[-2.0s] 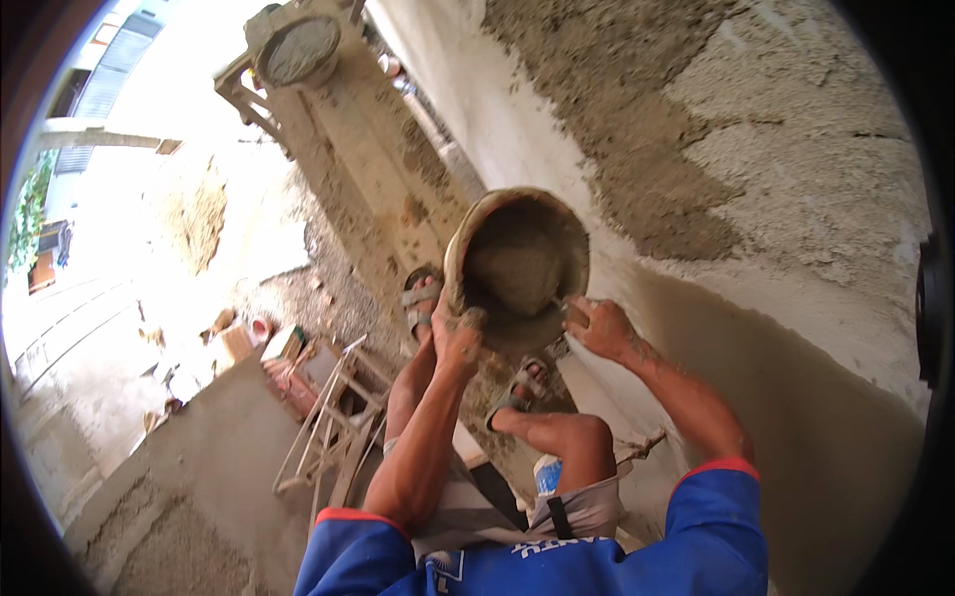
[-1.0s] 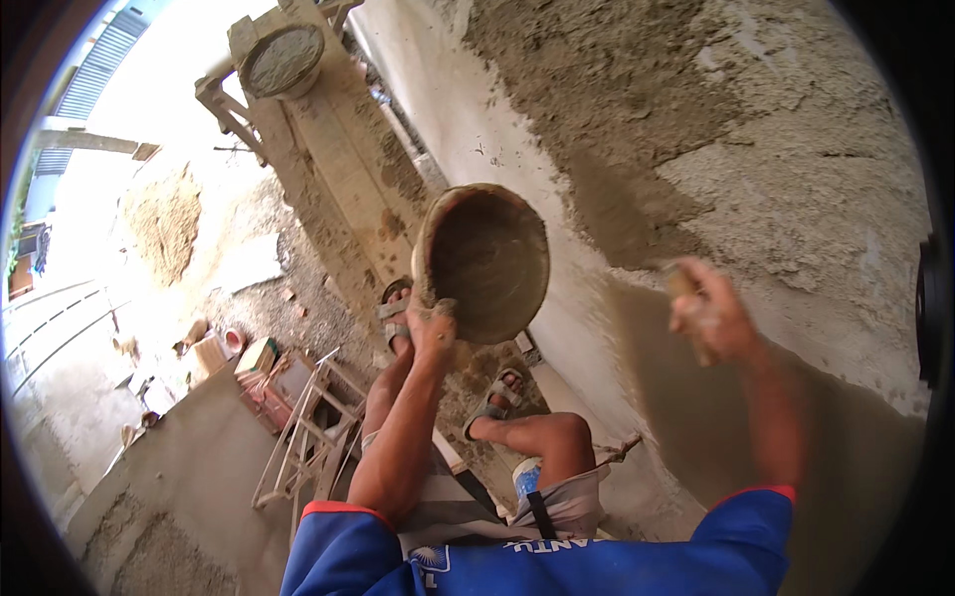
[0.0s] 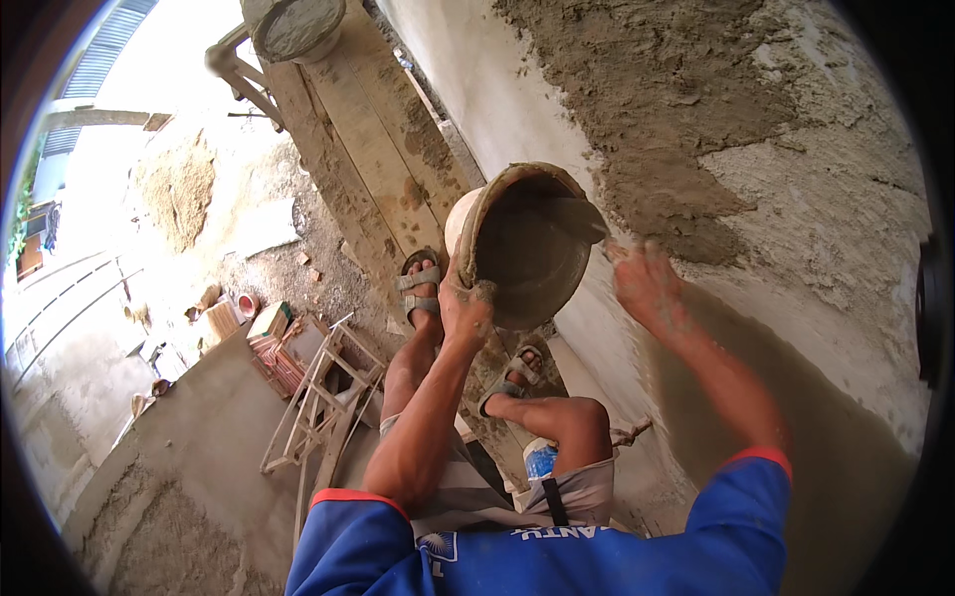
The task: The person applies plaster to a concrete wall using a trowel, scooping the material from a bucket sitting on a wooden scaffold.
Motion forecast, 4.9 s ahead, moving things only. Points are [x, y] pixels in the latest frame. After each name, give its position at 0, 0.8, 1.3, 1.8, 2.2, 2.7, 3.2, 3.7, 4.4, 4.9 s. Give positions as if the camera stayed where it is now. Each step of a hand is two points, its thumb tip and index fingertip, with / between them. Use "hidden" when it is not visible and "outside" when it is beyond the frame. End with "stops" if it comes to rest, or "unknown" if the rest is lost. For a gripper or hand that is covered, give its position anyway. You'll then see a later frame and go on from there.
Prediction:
plaster-coated bucket: [519, 246] [549, 233] [511, 209] [519, 234] [543, 255] [548, 250] [553, 243] [539, 227] [539, 228] [567, 255]
wooden-handled trowel: [594, 231] [569, 273] [606, 299] [772, 291] [581, 239] [610, 240] [567, 283] [563, 262] [736, 295] [628, 265]
left hand: [486, 282]/[474, 247] [495, 278]/[483, 240] [470, 256]/[460, 231] [479, 274]/[469, 243] [497, 289]/[488, 254] [508, 283]/[496, 233] [515, 278]/[502, 239] [502, 273]/[492, 244] [485, 261]/[469, 237] [523, 282]/[517, 247]
right hand: [624, 269]/[616, 251] [572, 300]/[575, 271] [666, 349]/[669, 299] [770, 325]/[773, 288] [592, 269]/[601, 252] [637, 282]/[627, 261] [574, 305]/[574, 284] [585, 301]/[588, 271] [740, 324]/[745, 304] [648, 313]/[652, 287]

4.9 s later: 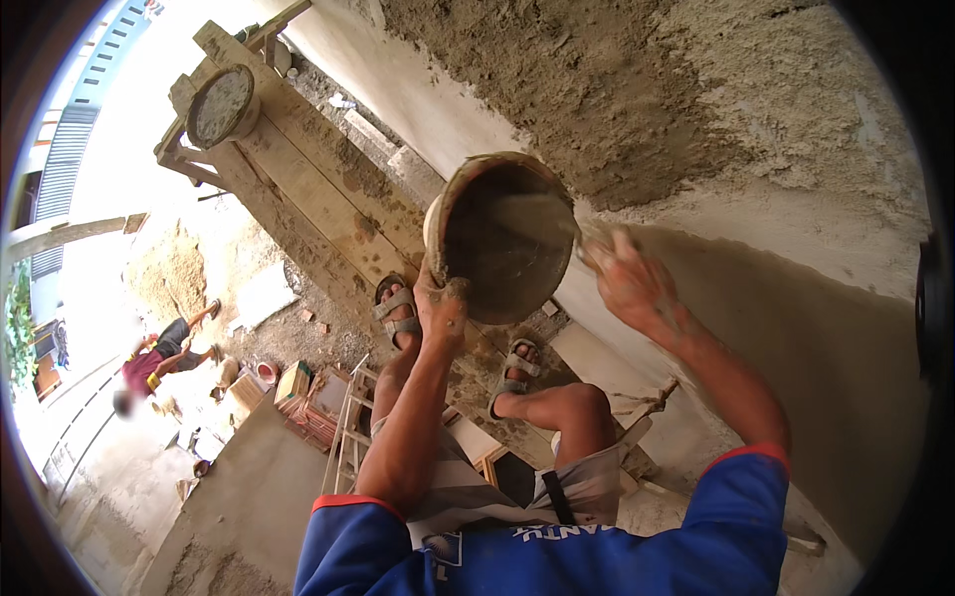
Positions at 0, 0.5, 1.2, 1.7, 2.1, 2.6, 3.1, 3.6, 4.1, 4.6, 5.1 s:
plaster-coated bucket: [500, 238] [496, 248] [505, 238] [504, 235] [511, 229] [481, 251] [368, 266] [378, 240] [379, 227] [379, 231] [383, 239]
wooden-handled trowel: [564, 228] [539, 253] [528, 277] [569, 289] [713, 279] [606, 317] [588, 275] [409, 238] [377, 205] [391, 243] [404, 212]
left hand: [463, 278]/[450, 247] [459, 284]/[451, 248] [470, 289]/[452, 243] [462, 280]/[443, 254] [458, 279]/[433, 254] [437, 296]/[422, 266] [351, 315]/[344, 304] [346, 260]/[347, 244] [353, 233]/[355, 212] [353, 240]/[356, 218] [360, 263]/[353, 243]
right hand: [601, 270]/[598, 242] [581, 266]/[561, 248] [535, 300]/[536, 273] [614, 331]/[616, 293] [728, 304]/[730, 272] [639, 359]/[641, 334] [604, 329]/[608, 299] [425, 249]/[428, 232] [395, 218]/[392, 214] [422, 244]/[412, 231] [424, 236]/[420, 220]

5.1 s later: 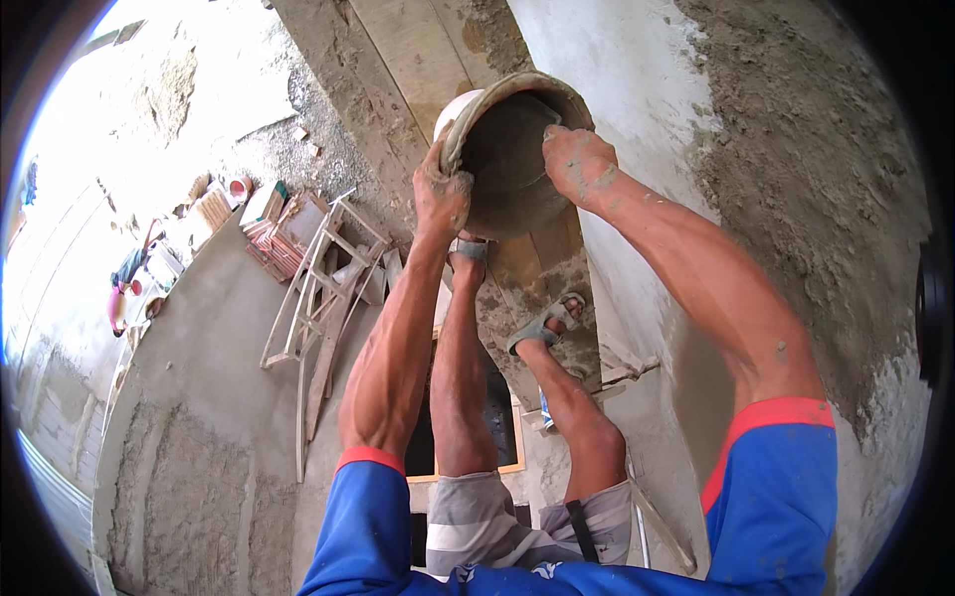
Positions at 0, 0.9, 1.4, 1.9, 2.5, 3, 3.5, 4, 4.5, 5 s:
plaster-coated bucket: [515, 153] [481, 158] [468, 151] [497, 144] [507, 145] [504, 143] [510, 143] [509, 149] stops
wooden-handled trowel: [551, 124] [495, 184] [455, 177] [537, 118] [528, 170] [569, 114] [497, 143] [517, 177] [538, 127] [524, 183]
left hand: [466, 171]/[463, 134] [423, 187]/[414, 154] [415, 194]/[405, 159] [438, 174]/[431, 140] [441, 178]/[436, 146] [447, 164]/[444, 128] [445, 165]/[446, 133] [454, 183]/[444, 149] [464, 191]/[445, 157] [457, 193]/[445, 158]
right hand: [567, 174]/[566, 144] [491, 224]/[493, 220] [482, 183]/[465, 181] [558, 162]/[561, 150] [545, 206]/[532, 184] [585, 169]/[584, 161] [516, 192]/[512, 162] [559, 217]/[546, 182] [563, 183]/[557, 172] [535, 218]/[542, 216]

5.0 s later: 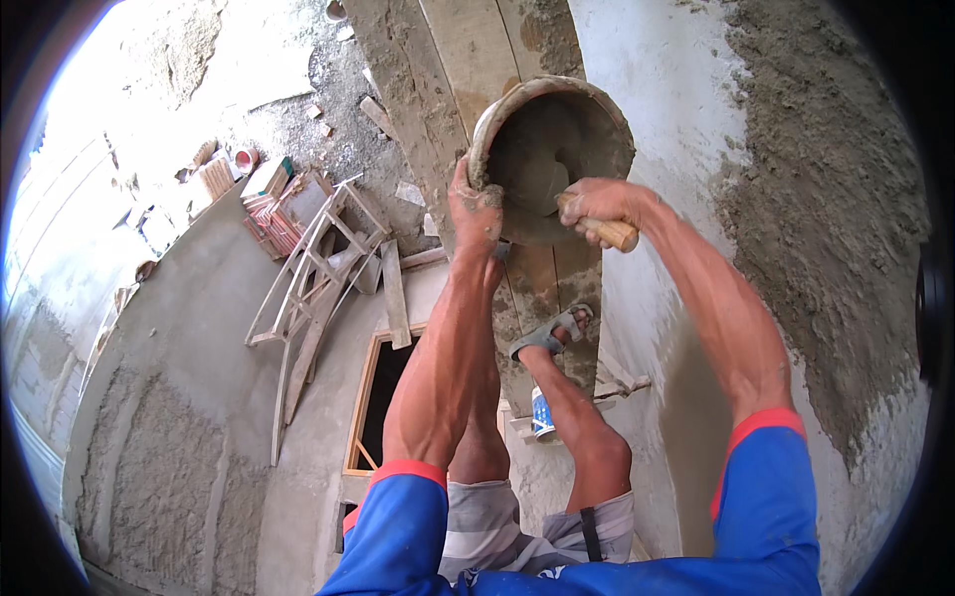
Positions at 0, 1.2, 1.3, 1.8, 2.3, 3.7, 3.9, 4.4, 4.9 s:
wooden-handled trowel: [564, 188] [567, 196] [569, 164] [580, 162] [547, 200] [588, 117] [579, 149] [599, 118] [570, 191]
right hand: [570, 225]/[577, 224] [589, 234]/[587, 231] [590, 209]/[586, 205] [600, 204]/[595, 197] [550, 234]/[548, 226] [602, 174]/[600, 157] [587, 201]/[583, 195] [616, 183]/[616, 182] [574, 223]/[578, 225]

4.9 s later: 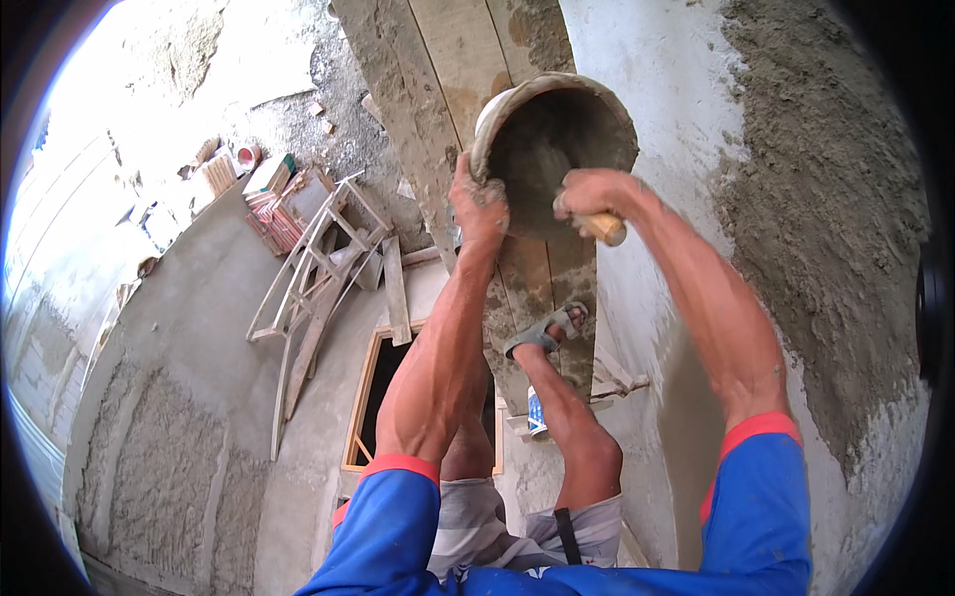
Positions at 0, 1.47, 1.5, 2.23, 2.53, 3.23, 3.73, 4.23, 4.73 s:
plaster-coated bucket: [554, 153] [552, 132] [548, 133] [686, 327] [676, 442] outside outside outside outside
wooden-handled trowel: [561, 186] [553, 161] [546, 167] [724, 339] [673, 526] outside outside outside outside
left hand: [492, 182]/[482, 150] [495, 160]/[501, 149] [491, 163]/[498, 153] [598, 387]/[614, 321] [585, 489]/[584, 441] outside outside outside outside
right hand: [565, 219]/[570, 221] [559, 205]/[557, 198] [557, 214]/[553, 207] [721, 378]/[720, 362] [659, 553]/[665, 526] outside outside outside outside

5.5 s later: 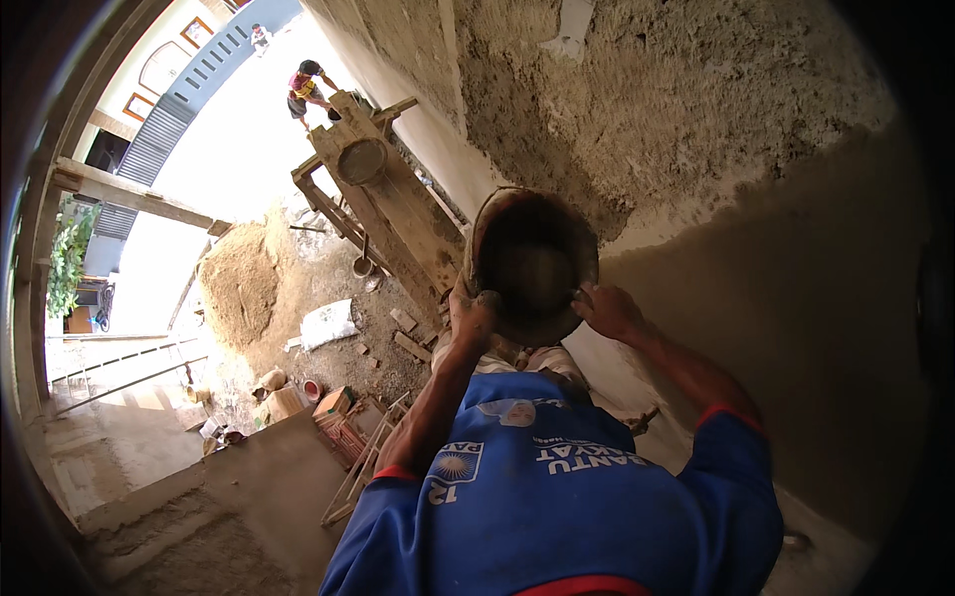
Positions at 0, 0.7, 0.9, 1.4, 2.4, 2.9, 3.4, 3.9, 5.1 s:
plaster-coated bucket: [531, 265] [455, 284] [436, 304] [513, 280] [512, 250] [444, 273] [424, 312] [494, 250] [504, 220]
wooden-handled trowel: [567, 291] [520, 292] [609, 248] [587, 271] [544, 284] [497, 270] [641, 173] [550, 241] [529, 263]
left hand: [488, 293]/[478, 269] [429, 331]/[429, 315] [421, 343]/[420, 334] [478, 314]/[463, 286] [478, 277]/[466, 242] [422, 312]/[404, 294] [404, 350]/[388, 331] [459, 289]/[442, 261] [471, 251]/[450, 213]
right hand: [573, 309]/[582, 294] [569, 313]/[562, 288] [623, 258]/[623, 248] [625, 293]/[619, 273] [555, 299]/[557, 280] [541, 289]/[539, 264] [654, 189]/[658, 171] [568, 265]/[565, 258] [534, 275]/[531, 264]

